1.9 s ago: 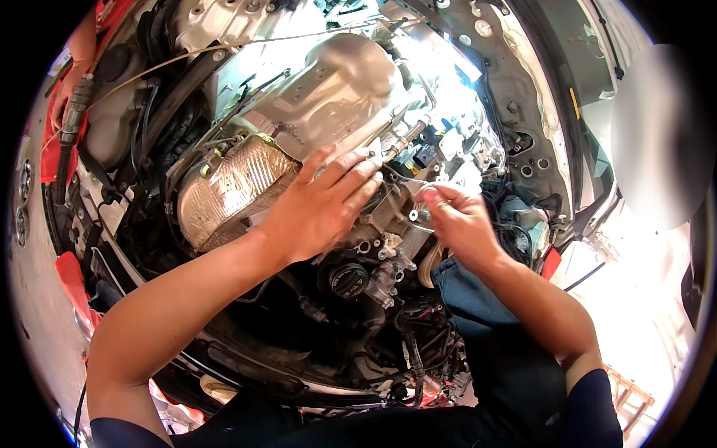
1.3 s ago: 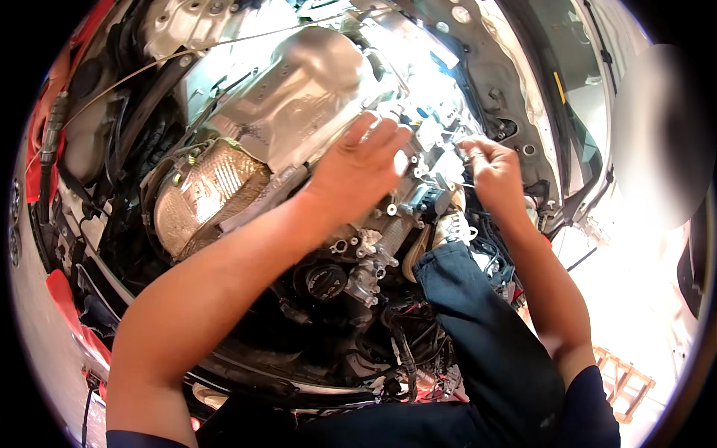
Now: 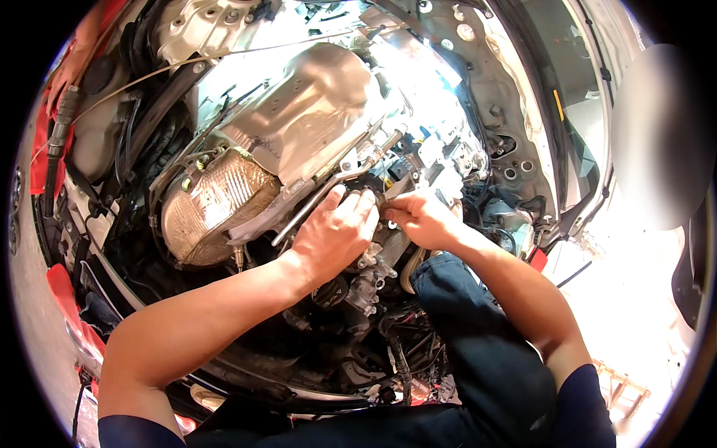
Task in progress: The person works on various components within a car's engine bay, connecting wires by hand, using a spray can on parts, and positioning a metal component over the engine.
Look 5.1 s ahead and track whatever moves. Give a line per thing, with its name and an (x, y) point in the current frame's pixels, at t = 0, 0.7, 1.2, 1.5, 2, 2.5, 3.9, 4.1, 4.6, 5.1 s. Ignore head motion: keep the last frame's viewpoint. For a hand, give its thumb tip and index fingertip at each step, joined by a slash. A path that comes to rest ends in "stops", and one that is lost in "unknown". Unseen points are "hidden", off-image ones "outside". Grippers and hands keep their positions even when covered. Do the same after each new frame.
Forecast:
left hand: (353, 228)/(369, 204) (348, 212)/(366, 187) (356, 225)/(360, 196) (361, 224)/(375, 192) (362, 222)/(373, 186) (389, 176)/(377, 163) (339, 230)/(351, 208) (366, 263)/(381, 233) (387, 209)/(371, 192) (431, 206)/(430, 177)
right hand: (390, 215)/(383, 211) (381, 215)/(379, 214) (401, 217)/(404, 212) (402, 205)/(415, 197) (390, 204)/(409, 204) (382, 203)/(398, 208) (415, 202)/(402, 202) (399, 214)/(404, 207) (396, 206)/(417, 211) (410, 206)/(414, 197)

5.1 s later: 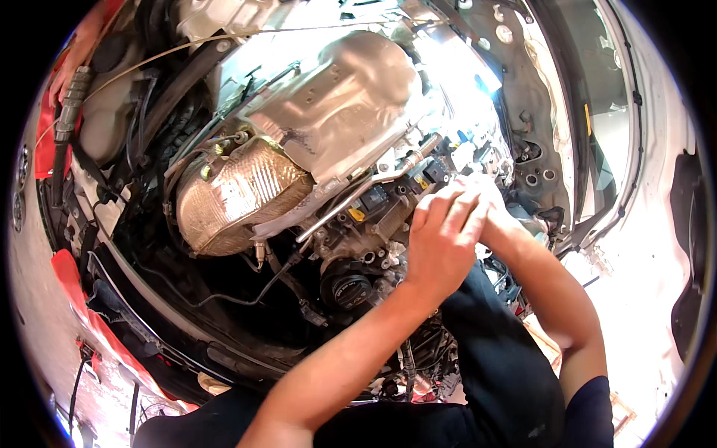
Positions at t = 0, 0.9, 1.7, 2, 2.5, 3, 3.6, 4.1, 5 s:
thin metal wire with black end: hidden hidden hidden hidden hidden hidden (449, 186) (448, 187) (417, 174)
left hand: (467, 216)/(469, 186) (422, 160)/(440, 154) (411, 171)/(438, 161) (415, 169)/(452, 158) (400, 194)/(432, 184) (382, 202)/(395, 172) (417, 208)/(415, 189) (400, 196)/(393, 188) (398, 185)/(381, 199)
right hand: (440, 208)/(444, 199) (457, 208)/(428, 202) (436, 218)/(439, 205) (439, 188)/(454, 185) (453, 189)/(449, 181) (454, 169)/(437, 172) (455, 200)/(446, 200) (466, 207)/(435, 188) (432, 193)/(427, 180)

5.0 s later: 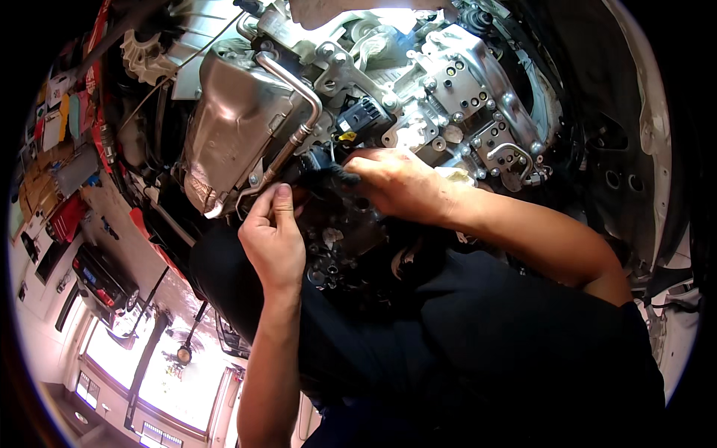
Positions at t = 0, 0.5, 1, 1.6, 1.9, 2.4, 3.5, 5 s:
thin metal wire with black end: (335, 166) (348, 154) (342, 145) (350, 132) (380, 138) (328, 173) (392, 130) (332, 174)
left hand: (291, 186)/(284, 197) (305, 172)/(321, 137) (300, 175)/(320, 138) (299, 165)/(290, 154) (368, 162)/(380, 153) (400, 136)/(393, 134) (384, 135)/(390, 129) (301, 195)/(286, 185)
right hand: (362, 186)/(347, 173) (386, 178)/(346, 162) (345, 156)/(349, 159) (366, 148)/(356, 124) (386, 159)/(393, 136) (367, 175)/(338, 175) (375, 161)/(379, 139) (341, 218)/(355, 202)

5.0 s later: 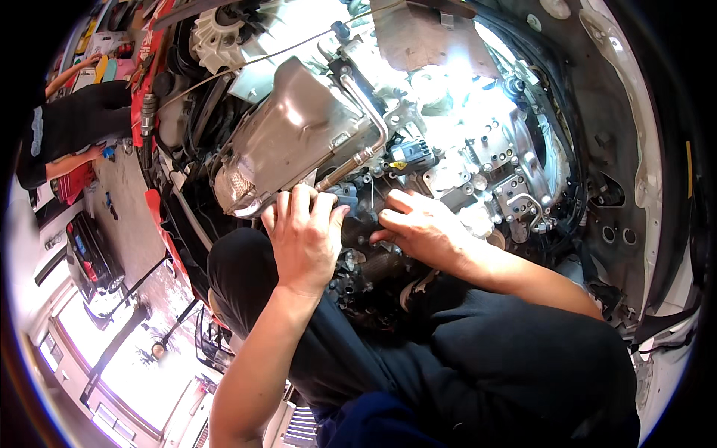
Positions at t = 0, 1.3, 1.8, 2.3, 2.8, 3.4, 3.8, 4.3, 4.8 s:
thin metal wire with black end: (374, 197) (338, 219) (376, 223) (353, 212) (376, 212) (393, 209) (399, 227) (398, 237) (388, 225)
left hand: (343, 210)/(332, 197) (323, 210)/(316, 197) (329, 214)/(323, 201) (332, 213)/(326, 201) (333, 209)/(329, 198) (331, 211)/(338, 196) (338, 223)/(353, 215) (380, 251)/(387, 243) (393, 213)/(403, 216)
right hand: (375, 238)/(390, 226) (346, 260)/(348, 250) (380, 258)/(391, 241) (348, 247)/(370, 237) (388, 241)/(392, 237) (392, 239)/(402, 219) (429, 249)/(416, 231) (415, 264)/(414, 250) (406, 264)/(410, 257)

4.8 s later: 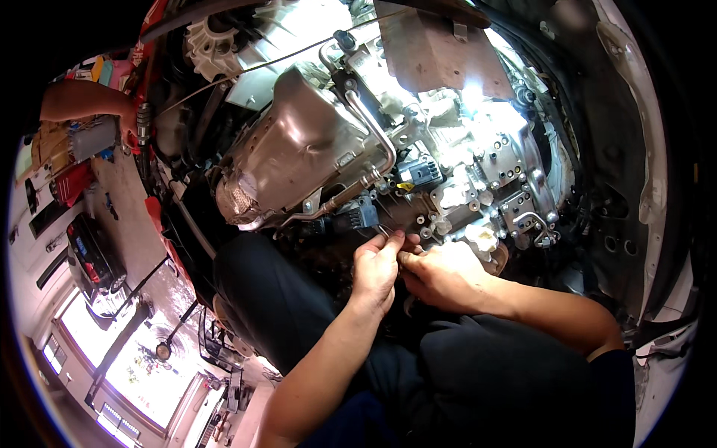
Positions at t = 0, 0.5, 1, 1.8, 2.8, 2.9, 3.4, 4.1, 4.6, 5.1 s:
thin metal wire with black end: (392, 240) (406, 251) (401, 250) (385, 240) (361, 233) (363, 232) (368, 217) (384, 211) (374, 219) (374, 227)
black ignition coil with yellow tab: (358, 216) (358, 216) (358, 216) (358, 216) (341, 224) (340, 223) (343, 222) (342, 221) (347, 217) (356, 199)
left hand: (397, 228)/(407, 230) (384, 236)/(389, 235) (378, 237)/(387, 238) (335, 229)/(344, 214) (307, 232)/(326, 217) (306, 232)/(326, 217) (305, 233)/(326, 217) (308, 232)/(327, 217) (311, 231)/(329, 208) (348, 214)/(335, 241)
right hand: (410, 278)/(414, 271) (414, 295)/(423, 281) (404, 302)/(409, 285) (386, 272)/(381, 224) (377, 279)/(377, 258) (377, 274)/(380, 254) (406, 256)/(395, 242) (393, 242)/(395, 235) (395, 247)/(395, 243) (393, 255)/(389, 250)

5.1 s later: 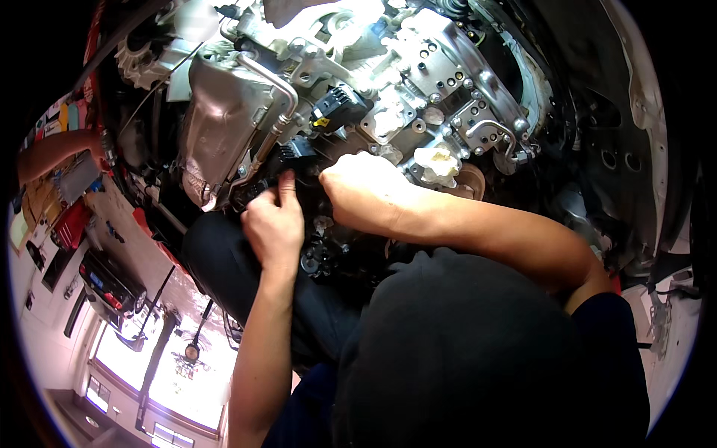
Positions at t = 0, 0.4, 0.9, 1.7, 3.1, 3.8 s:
black ignition coil with yellow tab: (296, 151) (304, 150) (321, 150) (350, 149) (336, 154) (329, 154)
left hand: (289, 169)/(287, 199) (312, 183)/(293, 176) (334, 196)/(334, 182) (329, 187)/(310, 154) (348, 171)/(315, 146) (334, 177)/(303, 145)
right hand: (344, 199)/(342, 196) (349, 183)/(339, 175) (361, 156)/(353, 152) (379, 155)/(386, 152) (372, 190)/(364, 168) (348, 184)/(346, 176)

